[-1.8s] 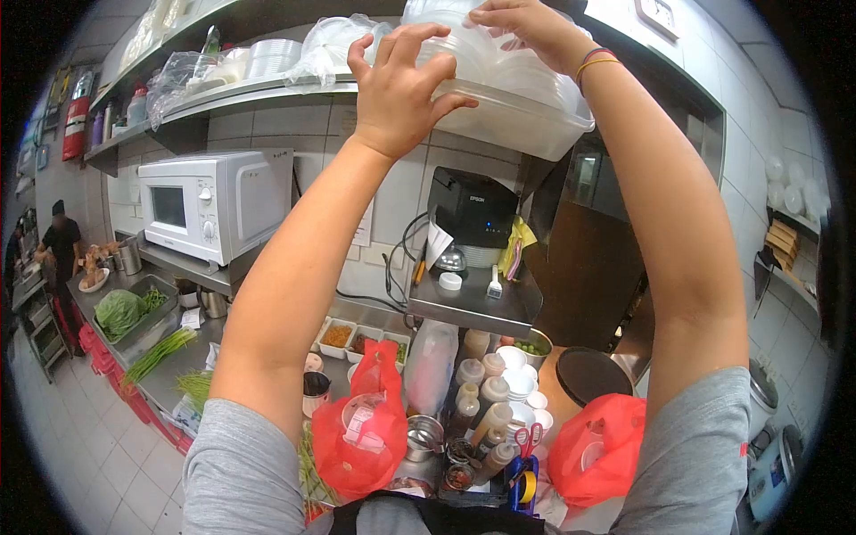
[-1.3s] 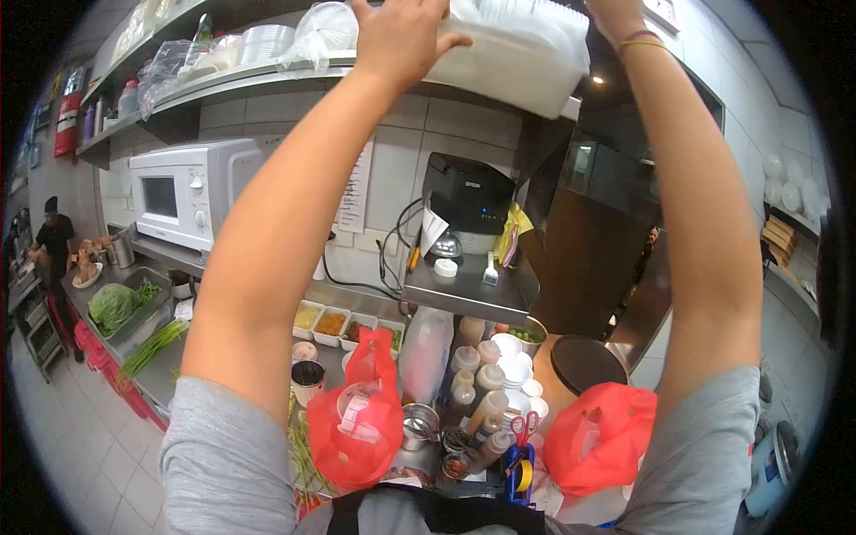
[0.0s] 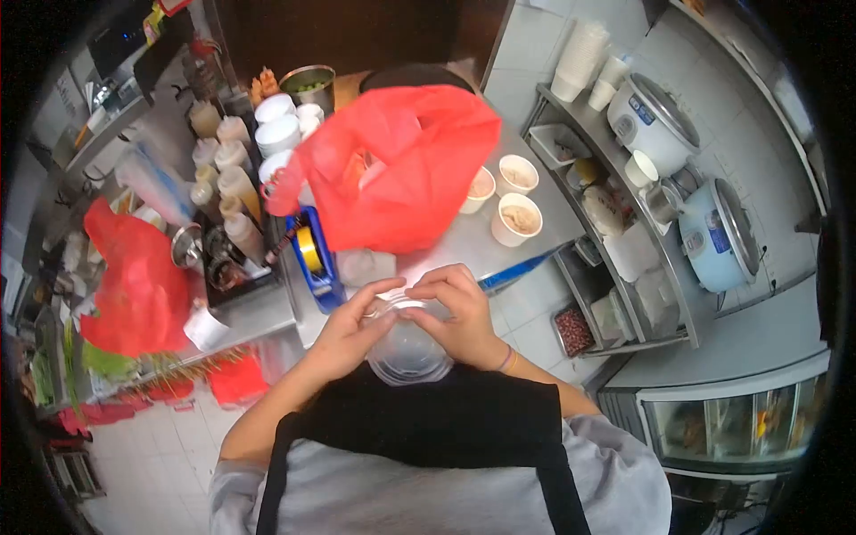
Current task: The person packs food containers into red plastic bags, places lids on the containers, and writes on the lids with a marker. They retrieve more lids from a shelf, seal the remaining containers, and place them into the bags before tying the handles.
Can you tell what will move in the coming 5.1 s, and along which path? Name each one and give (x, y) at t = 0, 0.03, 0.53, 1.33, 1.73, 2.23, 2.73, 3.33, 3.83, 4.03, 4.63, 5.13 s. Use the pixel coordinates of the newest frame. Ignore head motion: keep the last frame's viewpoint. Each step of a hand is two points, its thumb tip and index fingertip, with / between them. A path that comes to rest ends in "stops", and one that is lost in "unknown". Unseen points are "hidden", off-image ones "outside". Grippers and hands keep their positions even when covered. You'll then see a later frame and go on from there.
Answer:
clear round plastic lid: (408, 345) (422, 347) (506, 313) (550, 242) (491, 266) (497, 254) (500, 250) (530, 250) (556, 251) (557, 250) (561, 242) (519, 161)
left hand: (389, 308)/(399, 277) (402, 309)/(413, 285) (490, 281)/(496, 266) (522, 217)/(526, 214) (490, 240)/(491, 236) (495, 237)/(501, 232) (491, 241)/(493, 234) (512, 224)/(510, 225) (530, 226)/(534, 228) (534, 227)/(535, 224) (540, 218)/(538, 218) (513, 174)/(530, 158)
right hand: (406, 311)/(413, 289) (419, 317)/(426, 295) (523, 298)/(527, 274) (571, 229)/(565, 212) (541, 209)/(529, 197) (516, 211)/(510, 193) (521, 232)/(508, 211) (532, 218)/(519, 206) (557, 233)/(549, 218) (557, 236)/(550, 224) (562, 217)/(558, 208) (574, 161)/(566, 151)

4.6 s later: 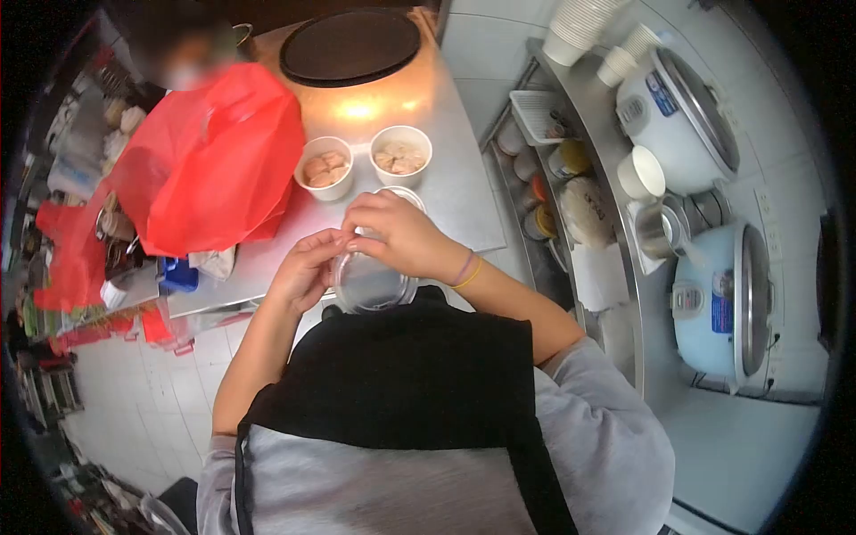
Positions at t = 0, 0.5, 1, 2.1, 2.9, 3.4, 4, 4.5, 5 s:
clear round plastic lid: (372, 277) (339, 146) (323, 158) (341, 143) (333, 150) stops
clear round plastic lid: hidden (433, 121) (393, 148) (413, 145) (419, 149) stops
red bag holding containers: (214, 160) (214, 160) (214, 160) (214, 160) (220, 147) (212, 118) (226, 133) stops
black marker pen: (135, 241) (135, 241) (135, 241) (135, 241) (135, 241) (135, 241) (140, 202) (149, 189) (154, 194)
left hand: (342, 238)/(352, 233) (326, 166)/(353, 141) (333, 192)/(346, 164) (367, 156)/(353, 118) (237, 208)/(208, 203) (168, 209)/(151, 181) (136, 225)/(141, 205) (149, 191)/(147, 178) (142, 282)/(161, 276)
right hand: (353, 247)/(350, 232) (437, 145)/(420, 129) (383, 160)/(377, 129) (383, 158)/(382, 129) (302, 265)/(287, 249) (263, 229)/(262, 217) (216, 274)/(214, 262) (186, 287)/(186, 274) (155, 262)/(165, 243)

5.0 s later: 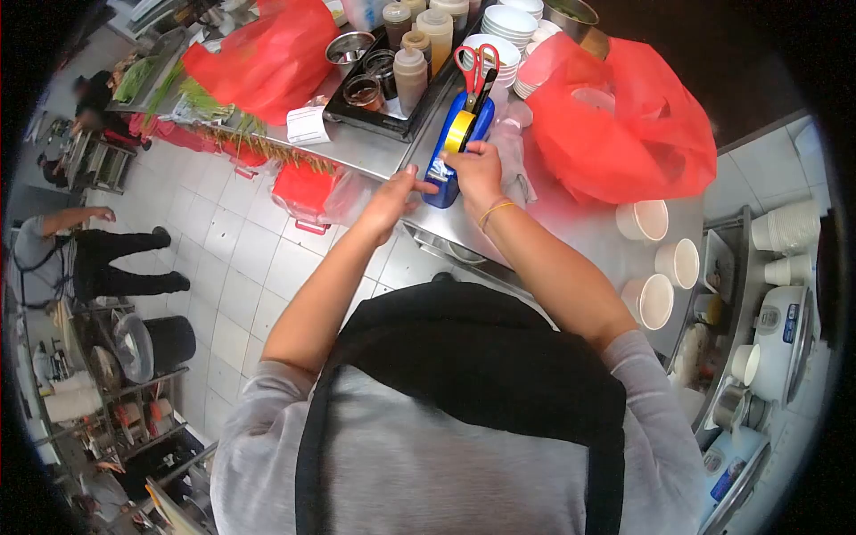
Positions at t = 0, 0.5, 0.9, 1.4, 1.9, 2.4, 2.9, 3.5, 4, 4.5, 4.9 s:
white paper food cup: (647, 300) (647, 300) (647, 300) (647, 300) (647, 300) (647, 300) (662, 321) (621, 328) (560, 229) stops
white paper food cup: (643, 219) (643, 219) (643, 219) (643, 219) (643, 219) (643, 219) (643, 219) (643, 219) (646, 216) (616, 228) (613, 229)
clear round plastic lid: (655, 301) (655, 301) (655, 301) (655, 301) (655, 301) (655, 301) (656, 314) (621, 325) (564, 225) stops
clear round plastic lid: (650, 218) (650, 218) (650, 218) (650, 218) (650, 218) (650, 218) (650, 218) (650, 218) (653, 214) (627, 238) (620, 236)
left hand: (406, 159)/(418, 167) (428, 167)/(438, 186) (434, 187)/(426, 188) (412, 188)/(404, 189) (612, 245)/(596, 211) (632, 274)/(631, 254) (667, 306)/(668, 287) (626, 290)/(622, 294) (513, 208)/(495, 195) (446, 195)/(427, 177) (408, 191)/(396, 178)
right hand: (440, 153)/(463, 145) (372, 324)/(392, 299) (411, 316)/(427, 287) (501, 295)/(511, 273) (658, 332)/(666, 316) (656, 308)/(663, 307) (684, 294)/(659, 283) (639, 289)/(617, 287) (641, 248)/(646, 233) (640, 237)/(649, 222) (639, 225)/(641, 218)

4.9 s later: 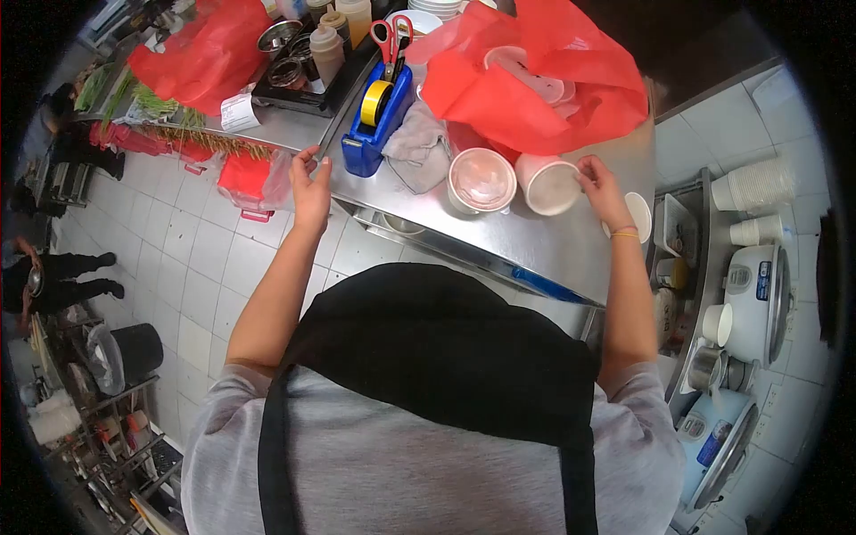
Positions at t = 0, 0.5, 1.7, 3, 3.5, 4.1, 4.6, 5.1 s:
white paper food cup: (547, 183) (561, 206) (561, 206) (552, 223) (584, 171) stops
white paper food cup: (637, 218) (637, 218) (637, 218) (637, 218) (627, 218) (574, 247) (584, 245) (584, 245)
clear round plastic lid: (554, 189) (566, 204) (566, 204) (555, 220) (591, 168) stops
clear round plastic lid: (639, 217) (639, 217) (639, 217) (639, 217) (633, 216) (581, 246) (590, 244) (590, 244)
left hand: (327, 161)/(318, 151) (335, 154)/(356, 160) (475, 145)/(464, 135) (533, 199)/(527, 191) (565, 232)/(559, 216) (401, 184)/(403, 172) (332, 141)/(347, 145) (328, 130)/(355, 154)
right hand: (575, 176)/(576, 169) (419, 141)/(428, 136) (513, 247)/(508, 240) (575, 257)/(583, 256) (623, 246)/(630, 236) (563, 215)/(575, 185) (364, 131)/(383, 125) (292, 270)/(304, 240)

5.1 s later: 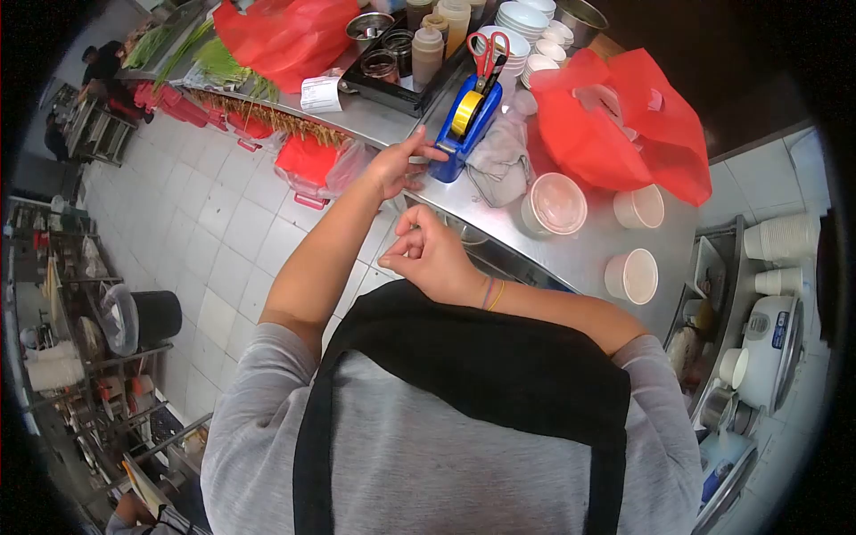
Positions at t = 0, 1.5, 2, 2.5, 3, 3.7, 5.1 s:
black marker pen: (496, 70) hidden hidden hidden (497, 63) hidden (702, 268)
left hand: (426, 130)/(445, 158) (611, 252)/(613, 241) (637, 255)/(627, 240) (547, 224)/(551, 204) (500, 77)/(499, 57) (481, 26)/(490, 11) (689, 307)/(703, 273)
right hand: (384, 261)/(402, 233) (640, 283)/(641, 285) (667, 260)/(649, 244) (619, 265)/(634, 229) (562, 215)/(580, 179) (562, 199)/(564, 185) (683, 246)/(676, 218)

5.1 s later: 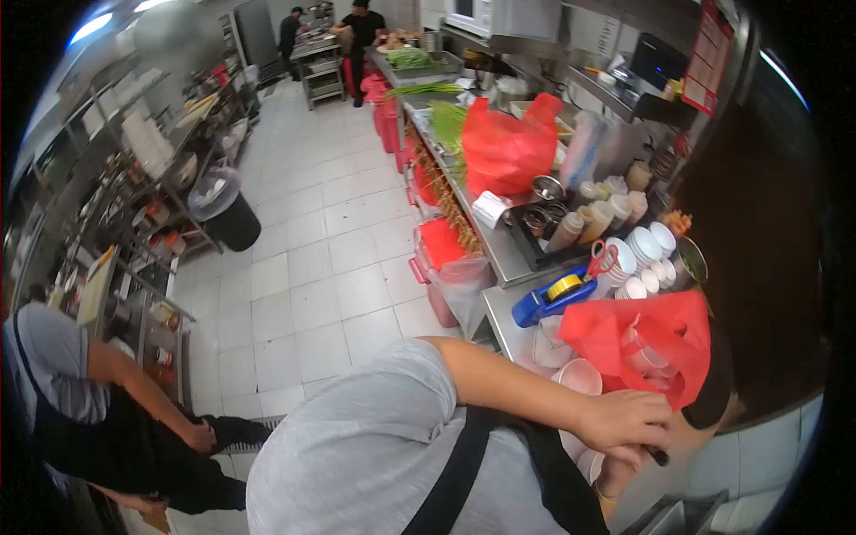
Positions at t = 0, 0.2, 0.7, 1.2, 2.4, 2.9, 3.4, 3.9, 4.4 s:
white paper food cup: (591, 465) (591, 465) (591, 465) (591, 465) (613, 468) stops
clear round plastic lid: (597, 467) (597, 467) (597, 467) (597, 467) (616, 468) stops
black marker pen: (657, 455) (657, 463) (667, 485) (650, 487) (624, 487) (628, 491) (629, 495) (631, 499) (636, 501)
left hand: (630, 465)/(653, 439) (620, 455)/(628, 424) (614, 480)/(612, 459) (568, 484)/(574, 469) (573, 499)/(579, 483) (572, 499)/(577, 482) (572, 499)/(577, 482) (572, 499)/(578, 483) (580, 490)/(589, 479)
right hand: (649, 429)/(654, 408) (674, 439)/(662, 431) (692, 472)/(687, 465) (663, 478)/(660, 467) (623, 470)/(622, 476) (625, 473)/(623, 479) (627, 475)/(625, 482) (630, 479)/(627, 486) (636, 481)/(634, 487)

